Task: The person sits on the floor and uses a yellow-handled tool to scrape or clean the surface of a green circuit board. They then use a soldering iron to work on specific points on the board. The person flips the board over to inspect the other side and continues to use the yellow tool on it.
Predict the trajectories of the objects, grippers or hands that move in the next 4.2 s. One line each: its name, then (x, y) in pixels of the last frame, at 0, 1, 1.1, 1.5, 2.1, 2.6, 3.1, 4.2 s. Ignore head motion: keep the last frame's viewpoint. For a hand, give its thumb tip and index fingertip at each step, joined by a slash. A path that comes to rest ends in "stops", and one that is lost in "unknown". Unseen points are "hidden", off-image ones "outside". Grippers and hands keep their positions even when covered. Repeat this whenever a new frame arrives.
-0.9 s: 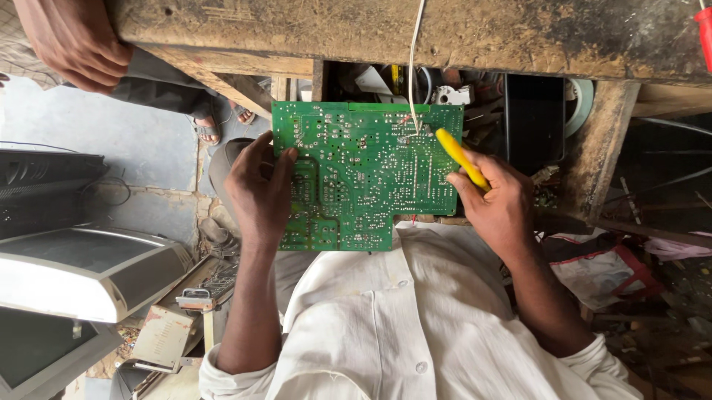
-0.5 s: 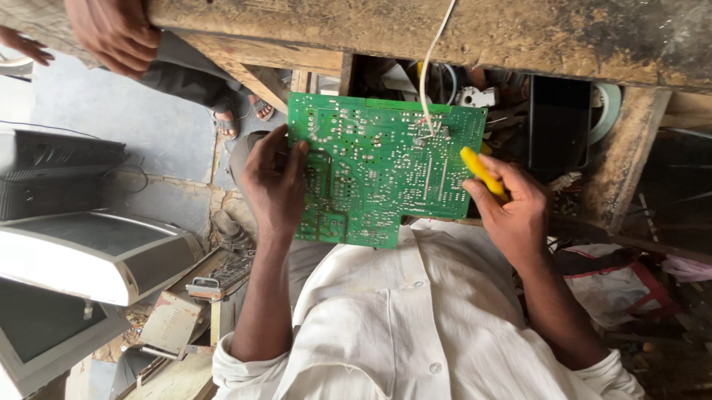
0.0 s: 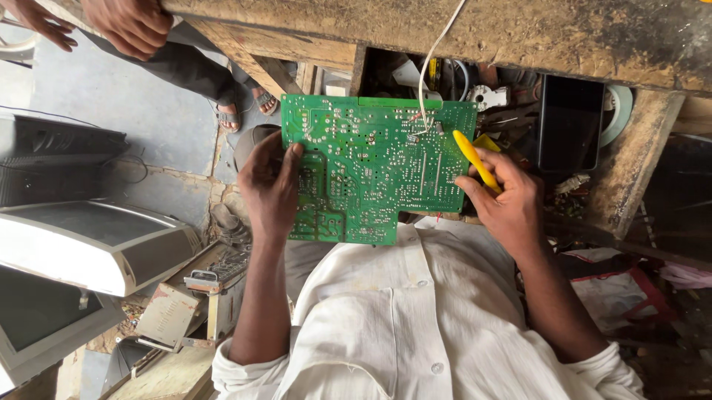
yellow toothbrush: (474, 159) (440, 214) (416, 206) (325, 179) (383, 198) (389, 200) (400, 203) (306, 226)
left hand: (297, 148)/(291, 133) (417, 212)/(424, 188) (416, 204)/(430, 190) (341, 181)/(328, 149) (400, 232)/(386, 183) (393, 233)/(396, 195) (398, 243)/(409, 220) (307, 231)/(301, 195)
right hand: (459, 180)/(475, 152) (444, 234)/(438, 223) (428, 234)/(422, 225) (522, 169)/(543, 150) (510, 167)/(514, 159) (506, 169)/(510, 163) (503, 167)/(508, 161) outside

